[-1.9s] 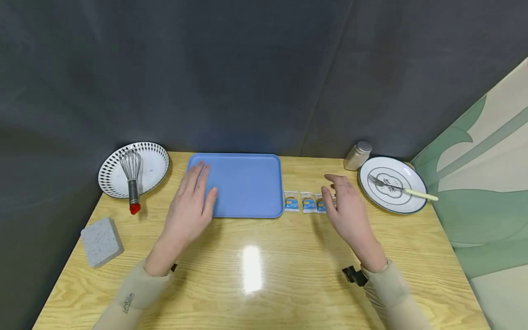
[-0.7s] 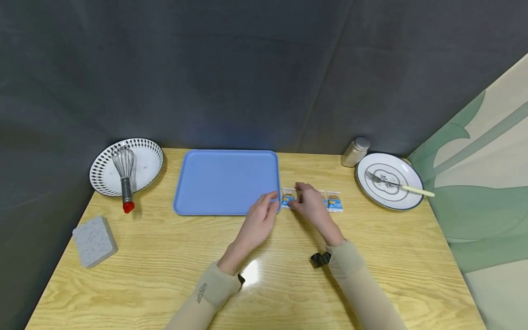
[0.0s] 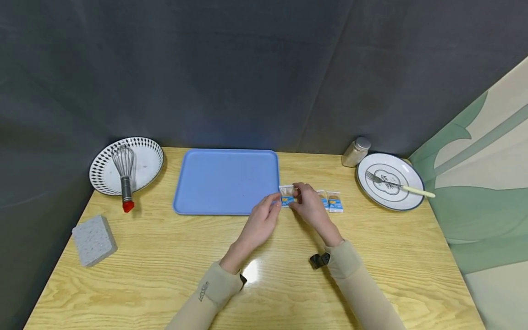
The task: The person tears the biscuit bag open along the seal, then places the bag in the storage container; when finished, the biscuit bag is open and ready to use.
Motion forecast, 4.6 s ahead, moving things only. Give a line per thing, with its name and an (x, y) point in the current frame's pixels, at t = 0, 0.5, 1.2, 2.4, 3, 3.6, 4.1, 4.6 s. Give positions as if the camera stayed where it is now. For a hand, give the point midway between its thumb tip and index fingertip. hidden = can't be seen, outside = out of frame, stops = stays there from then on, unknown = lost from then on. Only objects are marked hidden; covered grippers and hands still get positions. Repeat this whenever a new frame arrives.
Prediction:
small blue biscuit bag: (286, 195) (285, 197) (281, 207) (272, 214) (268, 214) (263, 214) stops
left hand: (286, 197) (285, 197) (283, 195) (281, 202) (277, 200) stops
right hand: (298, 195) (297, 195) (290, 205) (282, 210) (278, 199) (275, 201) stops

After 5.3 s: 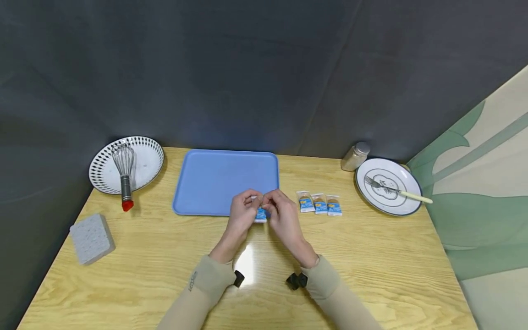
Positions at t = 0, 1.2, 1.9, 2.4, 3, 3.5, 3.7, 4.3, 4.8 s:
small blue biscuit bag: (261, 213) (251, 202) (258, 201) (263, 200) (261, 202) (261, 203) (261, 203) (259, 203) (265, 204)
left hand: (270, 198) (258, 190) (260, 189) (262, 196) (257, 200) (257, 201) (257, 200) (256, 198) (267, 192)
right hand: (272, 203) (263, 217) (274, 199) (278, 199) (275, 198) (276, 199) (275, 199) (286, 197) (312, 193)

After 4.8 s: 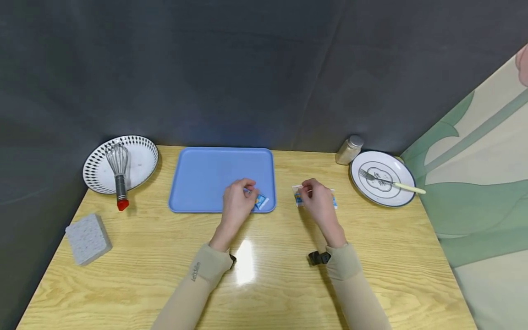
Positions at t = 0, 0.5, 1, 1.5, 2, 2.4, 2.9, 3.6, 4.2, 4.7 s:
small blue biscuit bag: (298, 196) (298, 196) (299, 195) (300, 194) (298, 195) (293, 193) (282, 197) (274, 210) (269, 211) (264, 209)
left hand: (263, 187) (260, 195) (258, 193) (302, 193) (302, 192) (294, 191) (282, 188) (280, 200) (276, 197) (275, 197)
right hand: (307, 188) (309, 190) (311, 191) (311, 191) (308, 191) (306, 188) (295, 195) (284, 207) (279, 197) (275, 196)

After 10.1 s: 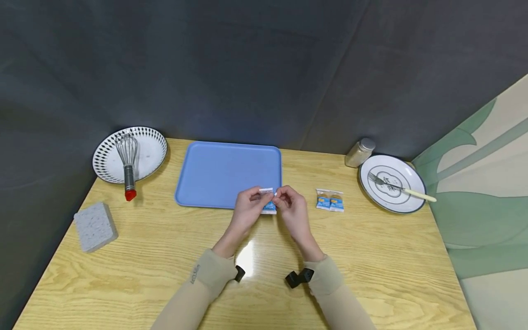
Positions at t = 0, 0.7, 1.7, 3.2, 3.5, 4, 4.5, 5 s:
small blue biscuit bag: (269, 203) (271, 201) (272, 202) (265, 194) (267, 192) (267, 189) stops
left hand: (279, 195) (281, 192) (282, 192) (273, 186) (272, 182) (270, 180) (263, 180) (266, 174)
right hand: (279, 198) (281, 198) (281, 204) (276, 205) (280, 189) (282, 182) (280, 175) (274, 177)

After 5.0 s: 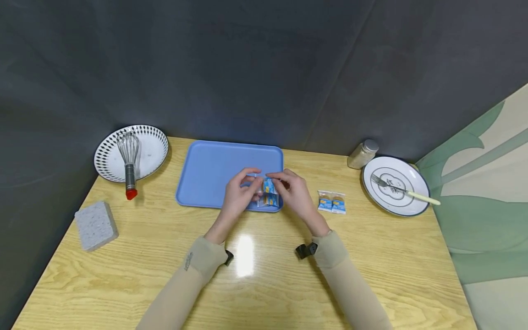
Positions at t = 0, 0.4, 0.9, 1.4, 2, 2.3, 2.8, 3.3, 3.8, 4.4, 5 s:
small blue biscuit bag: (325, 202) (325, 202) (325, 202) (325, 202) (325, 202) (325, 202) (325, 202) (325, 199) (327, 200) (317, 202) (310, 197)
left hand: (267, 174) (267, 177) (265, 177) (264, 179) (259, 175) (257, 181) (262, 190) (264, 184) (301, 194) (316, 201) (310, 197)
right hand: (276, 177) (281, 176) (281, 177) (281, 181) (287, 175) (310, 176) (324, 190) (335, 190) (337, 190) (325, 195) (319, 191)

